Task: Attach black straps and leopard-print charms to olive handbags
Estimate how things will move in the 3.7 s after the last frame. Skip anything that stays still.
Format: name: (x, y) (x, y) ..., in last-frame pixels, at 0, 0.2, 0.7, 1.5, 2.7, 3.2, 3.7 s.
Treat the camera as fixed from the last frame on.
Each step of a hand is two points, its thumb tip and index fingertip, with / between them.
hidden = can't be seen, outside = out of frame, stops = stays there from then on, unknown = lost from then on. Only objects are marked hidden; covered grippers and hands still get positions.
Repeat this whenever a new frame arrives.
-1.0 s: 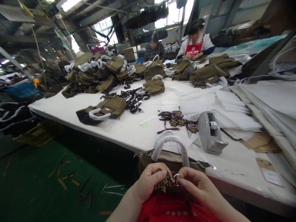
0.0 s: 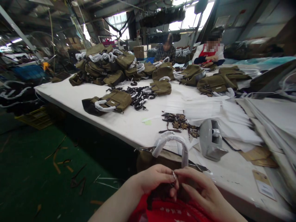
olive handbag with white-wrapped handles: (166, 162) (166, 162) (166, 162) (166, 162) (169, 169) stops
leopard-print charm: (170, 185) (165, 193) (176, 179) (182, 181) (191, 192) (186, 185) (185, 184)
left hand: (177, 179)/(177, 189) (175, 189)/(175, 199) (175, 176)/(176, 178) (177, 161)/(178, 166) (195, 157)/(190, 157) (191, 159)/(185, 164) (186, 153)/(182, 160)
right hand: (183, 183)/(175, 171) (178, 184)/(171, 174) (178, 175)/(181, 185) (186, 173)/(183, 178) (190, 175)/(190, 183) (184, 166)/(181, 168) (185, 169)/(184, 169)

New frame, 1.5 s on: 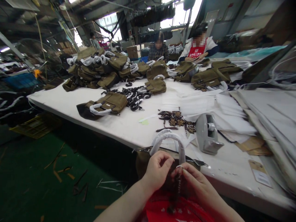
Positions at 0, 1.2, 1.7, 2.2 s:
olive handbag with white-wrapped handles: (166, 162) (168, 167) stops
leopard-print charm: (179, 179) (189, 188) (183, 182) (183, 181)
left hand: (173, 159)/(174, 163) (190, 153)/(186, 153) (187, 155)/(181, 161) (182, 150)/(178, 157)
right hand: (182, 170)/(179, 175) (187, 172)/(187, 179) (180, 164)/(178, 165) (182, 166)/(181, 166)

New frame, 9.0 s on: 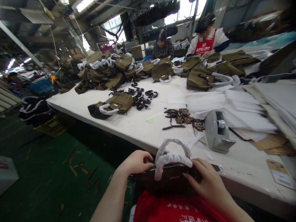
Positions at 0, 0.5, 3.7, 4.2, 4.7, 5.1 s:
olive handbag with white-wrapped handles: (170, 178) (171, 180) (220, 66) stops
olive handbag with white-wrapped handles: (119, 102) (119, 102) (146, 165) (163, 173) (155, 174) (167, 182)
left hand: (153, 165)/(154, 163) (154, 174)/(156, 174) (96, 166)/(103, 164) (143, 175)/(142, 170) (141, 166)/(141, 171) (143, 165)/(147, 162)
right hand: (186, 172)/(184, 164) (184, 189)/(176, 179) (176, 154)/(173, 144) (180, 159)/(179, 164) (166, 183)/(161, 173) (148, 215)/(138, 221)

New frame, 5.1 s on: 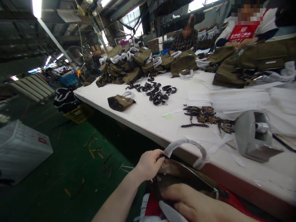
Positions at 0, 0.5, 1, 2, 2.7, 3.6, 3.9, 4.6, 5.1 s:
olive handbag with white-wrapped handles: (185, 180) (184, 171) (180, 165) (174, 156) (173, 168) hidden hidden (186, 174) (182, 178)
left hand: (164, 157)/(167, 156) (169, 156)/(170, 156) (164, 152)/(166, 151) (159, 155)/(160, 154) (158, 155)/(161, 153) unknown
right hand: (173, 205)/(162, 209) (168, 172)/(169, 178) (172, 174)/(167, 173) (170, 120)/(171, 118) (170, 165)/(169, 169) unknown

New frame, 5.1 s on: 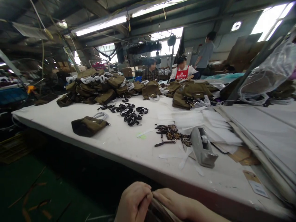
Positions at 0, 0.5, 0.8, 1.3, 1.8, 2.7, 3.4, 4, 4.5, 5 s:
olive handbag with white-wrapped handles: (157, 213) (164, 204) (164, 202) (173, 205) (174, 207) (176, 207) (176, 206) (174, 208) (156, 217) (155, 216)
left hand: (149, 197)/(152, 200) (156, 182)/(159, 187) (152, 183)/(155, 189) (151, 184)/(154, 188) (153, 187)/(155, 189) (153, 186)/(155, 188) (153, 186)/(155, 189) (153, 189)/(155, 190) (149, 183)/(152, 192) (147, 184)/(152, 192)
right hand: (154, 192)/(154, 209) (164, 187)/(161, 189) (163, 175)/(163, 181) (206, 180)/(201, 180) (224, 170)/(218, 168) (228, 164)/(223, 166) (220, 167)/(218, 170) unknown

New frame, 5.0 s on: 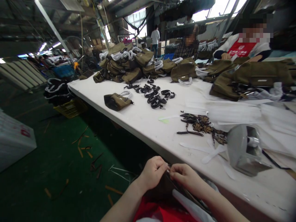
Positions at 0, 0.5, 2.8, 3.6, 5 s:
olive handbag with white-wrapped handles: (171, 191) (170, 190) hidden (172, 183) (162, 180)
coiled black strap: (156, 103) (156, 103) (164, 140) (178, 159) (176, 155)
left hand: (167, 164)/(171, 172) (165, 170)/(170, 171) (156, 140)/(159, 143) (166, 164)/(170, 157) (163, 148)/(164, 149)

